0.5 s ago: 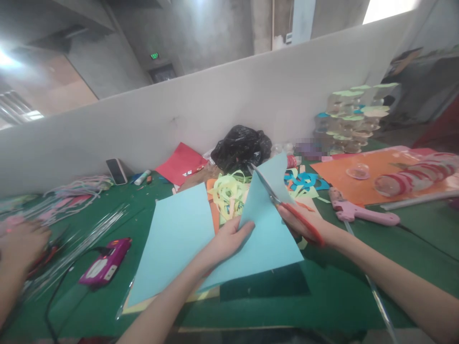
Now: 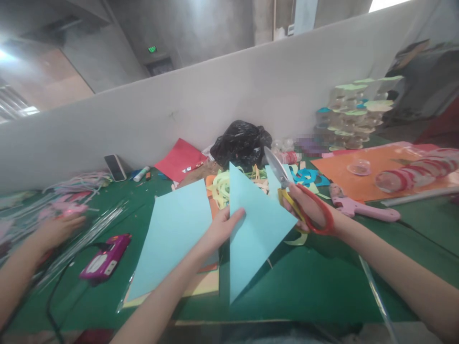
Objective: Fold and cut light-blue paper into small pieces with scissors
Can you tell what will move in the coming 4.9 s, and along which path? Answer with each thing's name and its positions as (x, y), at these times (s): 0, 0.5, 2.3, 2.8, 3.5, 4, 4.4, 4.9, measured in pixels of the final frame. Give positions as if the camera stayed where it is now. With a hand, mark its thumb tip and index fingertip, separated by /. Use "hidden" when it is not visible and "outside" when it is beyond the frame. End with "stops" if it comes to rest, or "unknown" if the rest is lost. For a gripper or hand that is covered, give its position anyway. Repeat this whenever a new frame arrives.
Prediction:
light-blue folded paper: (255, 225) (242, 213) (246, 238) stops
red and yellow handled scissors: hidden hidden (290, 198) (286, 203) (291, 209) (298, 217) stops
light-blue paper sheet: (174, 232) (174, 232) hidden (152, 194) (236, 174) (244, 165) (245, 163) (248, 169)
left hand: (245, 209)/(246, 214) (231, 199)/(232, 200) unknown

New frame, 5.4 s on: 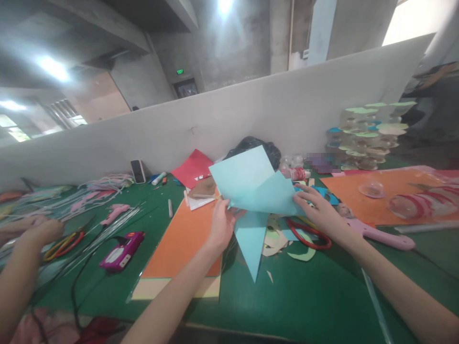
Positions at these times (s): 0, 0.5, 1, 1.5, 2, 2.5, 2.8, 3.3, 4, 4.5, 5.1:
light-blue paper sheet: (252, 183) (257, 204) (248, 189) (255, 186) (250, 184) (250, 182) (250, 185) (252, 194) (252, 197) (251, 197) (252, 200)
left hand: (233, 199)/(231, 197) (241, 204)/(242, 202) (231, 200)/(227, 188) (228, 202)/(228, 198) (222, 193)/(230, 185) (245, 204)/(242, 194) (244, 201)/(243, 198) (237, 198)/(232, 190) (237, 197)/(233, 191) (237, 198)/(234, 191) (226, 192)/(228, 193)
right hand: (293, 197)/(292, 206) (294, 219)/(283, 223) (293, 208)/(290, 213) (292, 199)/(296, 205) (288, 197)/(293, 192) (283, 202)/(287, 206) (280, 206)/(284, 210) (274, 211)/(283, 218) stops

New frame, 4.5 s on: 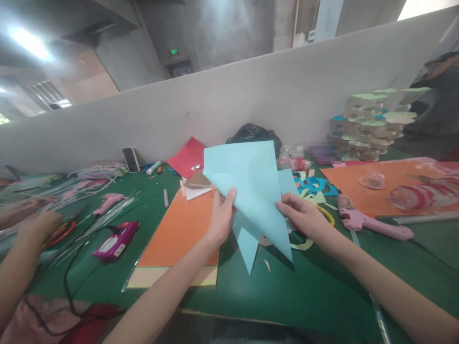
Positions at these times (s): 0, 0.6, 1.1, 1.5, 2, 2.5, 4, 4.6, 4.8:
light-blue paper sheet: (250, 186) (250, 190) (254, 193) (252, 193) (253, 190) (254, 190) (255, 196) stops
left hand: (235, 188)/(231, 180) (222, 182)/(225, 183) (215, 179)/(217, 183) (210, 180)/(212, 185) (212, 181)/(214, 187) (220, 184)/(222, 190) (223, 182)/(224, 184) (230, 188)/(227, 187) (226, 184)/(227, 190)

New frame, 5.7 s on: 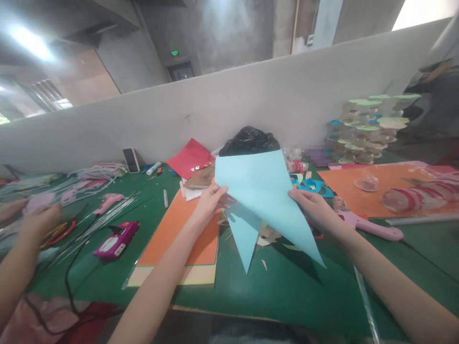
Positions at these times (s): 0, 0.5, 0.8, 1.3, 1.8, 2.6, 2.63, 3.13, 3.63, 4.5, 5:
left hand: (231, 186)/(226, 195) (226, 185)/(228, 189) (223, 183)/(226, 191) (233, 187)/(234, 196) (238, 192)/(245, 196) (247, 199)/(249, 200) (248, 200)/(250, 200) (246, 198)/(247, 198) (238, 190)/(244, 202) unknown

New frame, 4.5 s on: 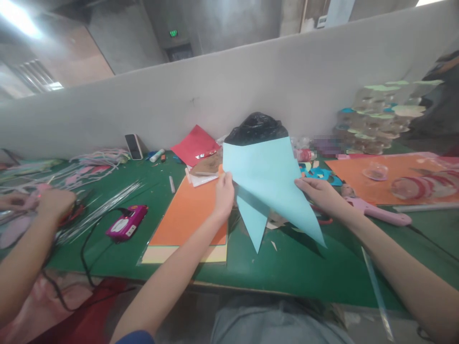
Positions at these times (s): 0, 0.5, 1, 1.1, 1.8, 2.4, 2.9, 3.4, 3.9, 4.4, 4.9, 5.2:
light-blue paper sheet: (269, 178) (271, 179) (280, 183) (275, 185) (284, 185) (293, 167) (296, 167) (249, 166) (254, 167) (253, 167) (255, 170) (253, 179)
right hand: (290, 181)/(303, 193) (293, 181)/(294, 191) (309, 173)/(305, 181) (327, 164)/(320, 168) (237, 177)/(238, 181) (253, 171)/(256, 176) (257, 173)/(259, 177) (298, 173)/(298, 178) (302, 183)/(311, 189) (312, 182)/(319, 192) (309, 196)/(308, 204) (282, 223)/(284, 226)

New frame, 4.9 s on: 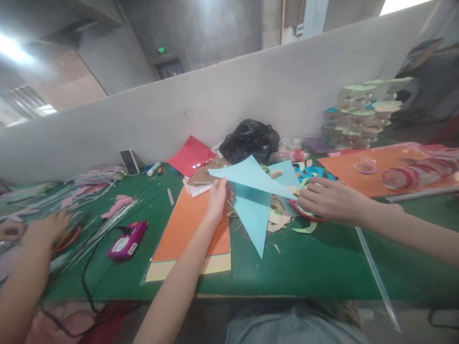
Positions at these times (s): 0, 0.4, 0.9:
light-blue paper sheet: (251, 176) (250, 184) (242, 184)
left hand: (227, 178)/(227, 185) (245, 185)/(244, 184) (232, 185)/(226, 180)
right hand: (305, 197)/(306, 204) (283, 226)/(285, 229) (307, 196)/(311, 202)

